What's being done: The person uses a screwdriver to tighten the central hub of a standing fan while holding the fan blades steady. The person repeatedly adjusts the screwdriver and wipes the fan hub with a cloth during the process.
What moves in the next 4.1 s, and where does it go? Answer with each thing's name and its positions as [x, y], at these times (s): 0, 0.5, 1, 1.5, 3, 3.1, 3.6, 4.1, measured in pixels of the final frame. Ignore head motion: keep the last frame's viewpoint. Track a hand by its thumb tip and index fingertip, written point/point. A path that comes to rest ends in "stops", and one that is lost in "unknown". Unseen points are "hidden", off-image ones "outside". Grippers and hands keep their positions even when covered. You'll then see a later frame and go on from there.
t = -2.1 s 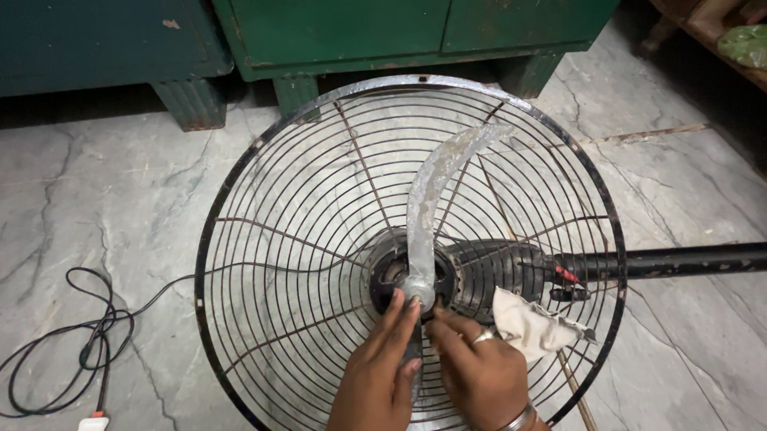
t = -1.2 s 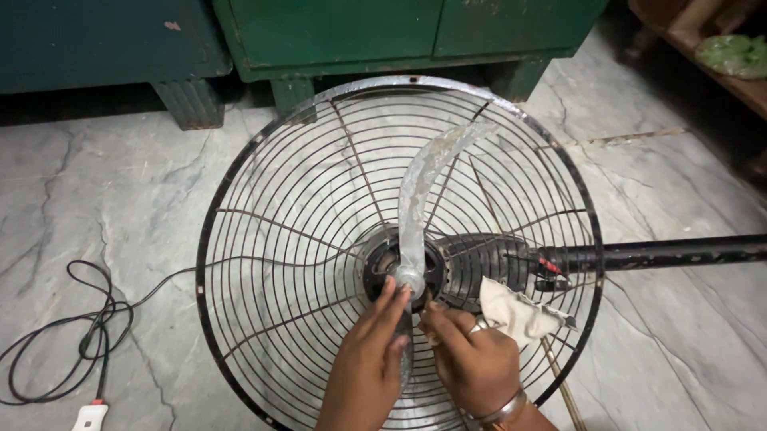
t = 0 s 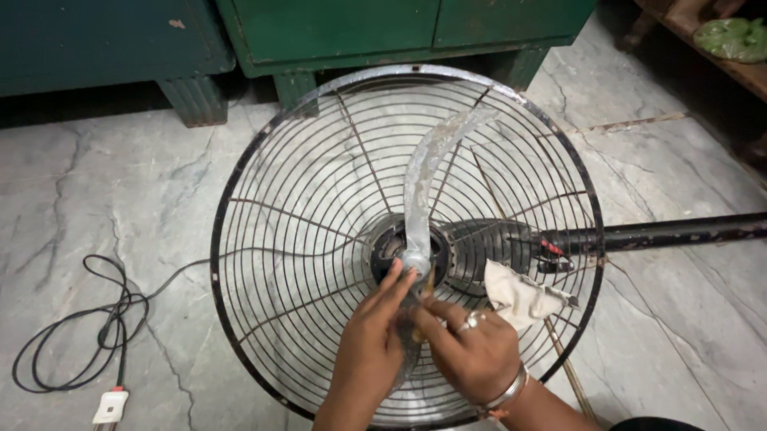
small screwdriver: [428, 287] [458, 313] [465, 279] [462, 275] [457, 275] [459, 271] [472, 265] [462, 278]
left hand: [391, 326]/[409, 271] [404, 313]/[414, 270] [403, 311]/[414, 270] [404, 311]/[415, 272] [400, 313]/[414, 271] [401, 309]/[417, 271] [396, 313]/[413, 275] [395, 314]/[412, 274]
right hand: [433, 326]/[421, 311] [472, 333]/[465, 323] [456, 287]/[463, 270] [450, 284]/[460, 267] [439, 281]/[459, 272] [444, 278]/[459, 271] [459, 272]/[473, 260] [447, 287]/[465, 279]

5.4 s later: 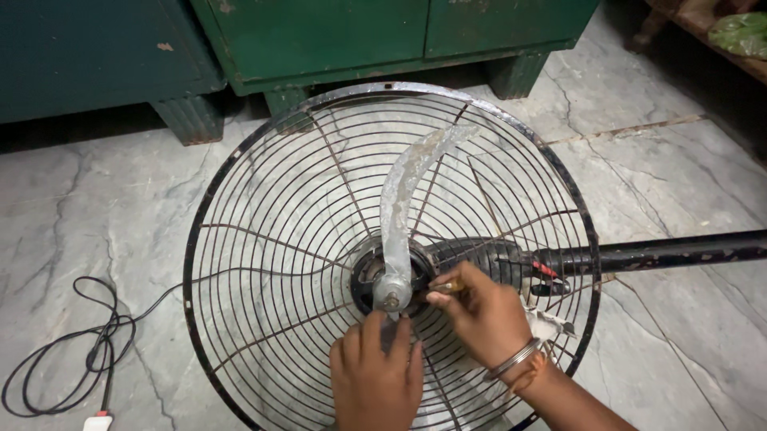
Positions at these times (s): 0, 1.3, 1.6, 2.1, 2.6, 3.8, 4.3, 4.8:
small screwdriver: [446, 287] [439, 289] [439, 286] [437, 281] [435, 278] [433, 284] [424, 289] [435, 276]
left hand: [420, 349]/[404, 319] [445, 345]/[396, 295] [438, 344]/[395, 296] [439, 341]/[397, 292] [447, 344]/[396, 289] [436, 353]/[391, 289] [453, 331]/[396, 292] [450, 333]/[392, 286]

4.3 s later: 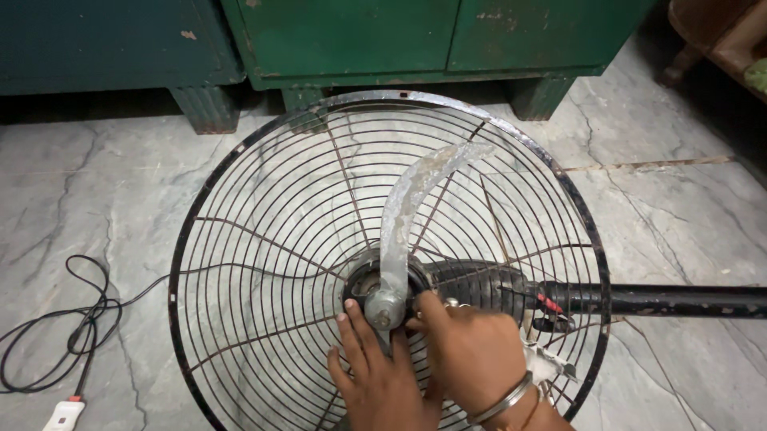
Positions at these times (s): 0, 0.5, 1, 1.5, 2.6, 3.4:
small screwdriver: [419, 314] [432, 301] [435, 299] [428, 301] [419, 302] [439, 313]
left hand: [445, 362]/[390, 312] [441, 363]/[386, 305] [428, 365]/[389, 308] [446, 378]/[392, 314] [406, 304]/[337, 366] [392, 315]/[359, 363]
right hand: [411, 320]/[430, 316] [419, 310]/[434, 298] [422, 307]/[439, 292] [416, 310]/[432, 297] [405, 309]/[424, 295] [425, 322]/[443, 311]

